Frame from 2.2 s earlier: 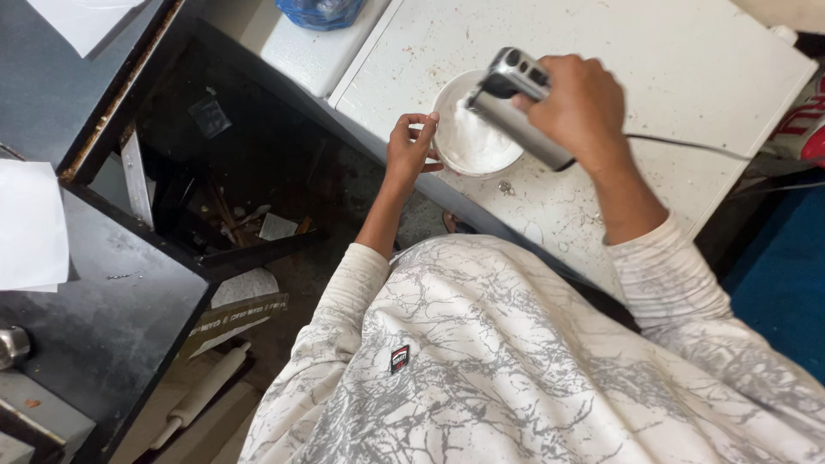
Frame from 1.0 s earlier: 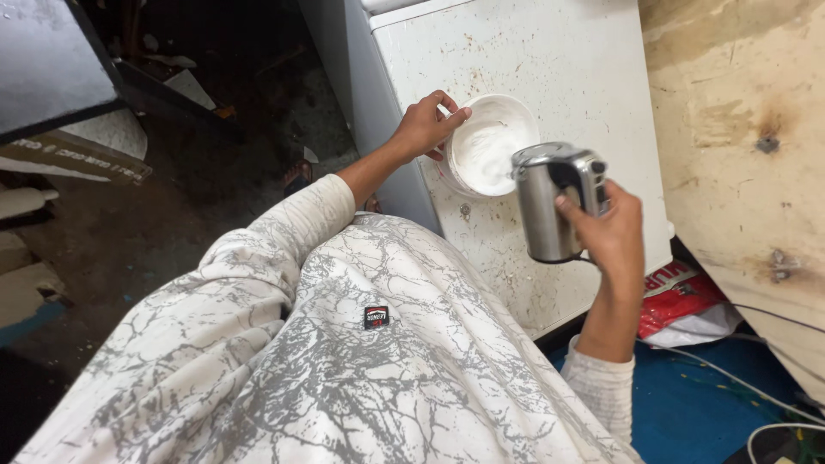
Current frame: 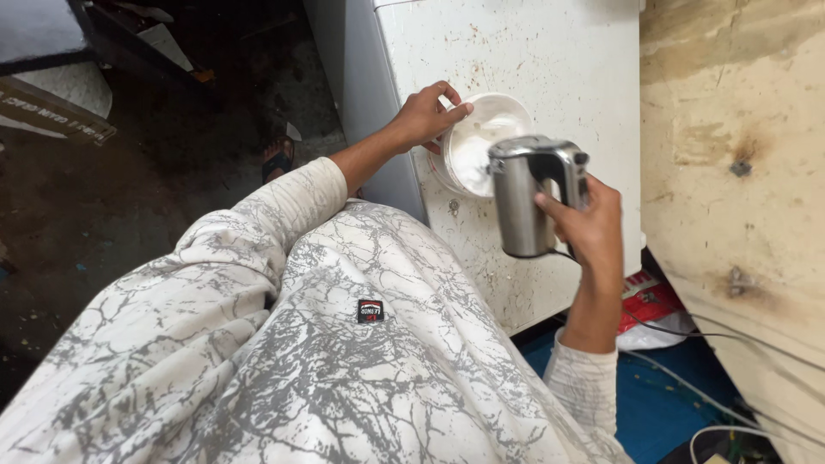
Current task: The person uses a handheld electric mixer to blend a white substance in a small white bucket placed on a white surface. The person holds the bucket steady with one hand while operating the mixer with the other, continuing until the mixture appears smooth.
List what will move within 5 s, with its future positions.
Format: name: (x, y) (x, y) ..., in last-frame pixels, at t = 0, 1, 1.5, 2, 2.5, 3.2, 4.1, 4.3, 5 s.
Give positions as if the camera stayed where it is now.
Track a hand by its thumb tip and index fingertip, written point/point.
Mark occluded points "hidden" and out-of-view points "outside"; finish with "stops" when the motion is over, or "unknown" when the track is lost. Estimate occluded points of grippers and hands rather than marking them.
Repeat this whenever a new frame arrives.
silver electric hand mixer: (534, 195) (524, 216) (549, 193) (536, 221) (540, 173) (516, 220) (530, 195) (539, 222) (514, 186)
right hand: (541, 199)/(552, 184) (524, 220)/(536, 211) (559, 191)/(566, 181) (542, 217)/(545, 208) (558, 163)/(557, 160) (519, 218)/(522, 209) (535, 199)/(545, 196) (543, 223)/(553, 222) (515, 191)/(525, 184)

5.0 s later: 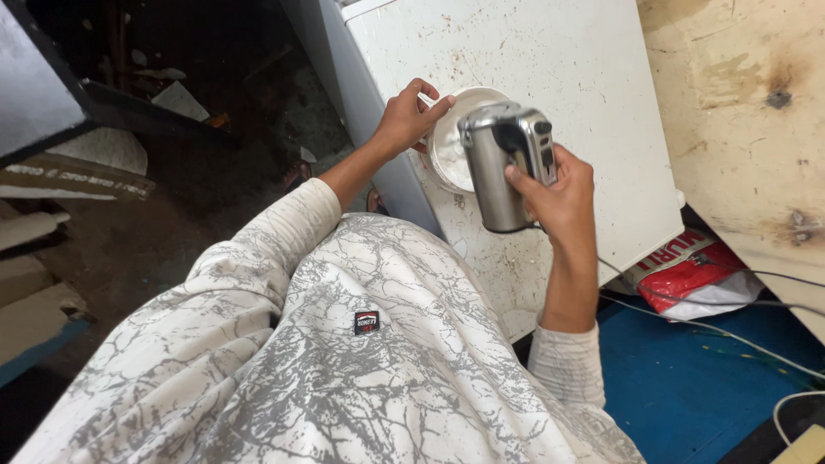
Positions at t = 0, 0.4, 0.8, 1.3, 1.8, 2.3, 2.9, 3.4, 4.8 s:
silver electric hand mixer: (507, 168) (541, 171) (509, 173) (506, 144) (540, 168) (524, 190) (534, 161) (549, 186) (584, 188)
right hand: (509, 172)/(519, 163) (543, 170)/(557, 158) (515, 174)/(526, 169) (511, 144)/(526, 133) (543, 168)/(556, 166) (529, 191)/(539, 190) (542, 151)/(551, 155) (601, 165)/(571, 177) (631, 192)/(603, 199)

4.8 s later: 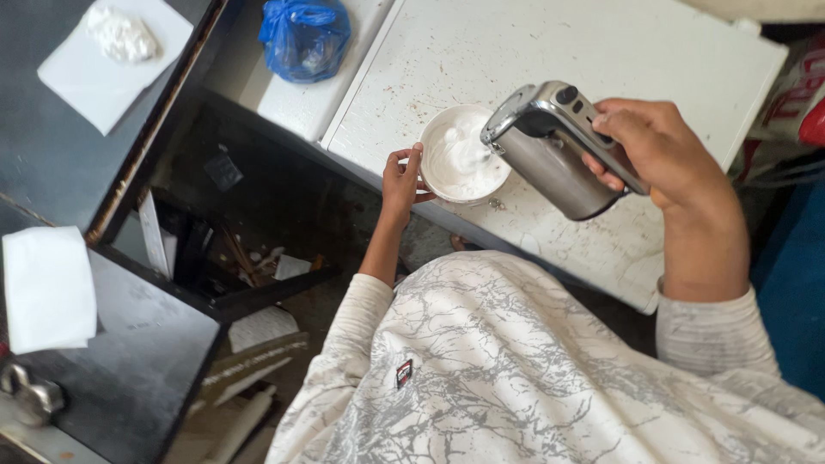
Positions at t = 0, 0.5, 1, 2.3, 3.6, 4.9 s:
silver electric hand mixer: (557, 148) (565, 161) (578, 156) (552, 140) (558, 154) (559, 171)
left hand: (418, 146)/(415, 154) (417, 149)/(413, 159) (417, 148)/(412, 159) (409, 163)/(401, 174) (404, 156)/(400, 171) (397, 164)/(390, 177)
right hand: (601, 121)/(585, 142) (586, 139)/(575, 155) (612, 153)/(605, 159) (562, 173)/(572, 178) (563, 188)/(564, 190) (565, 143)/(596, 117)

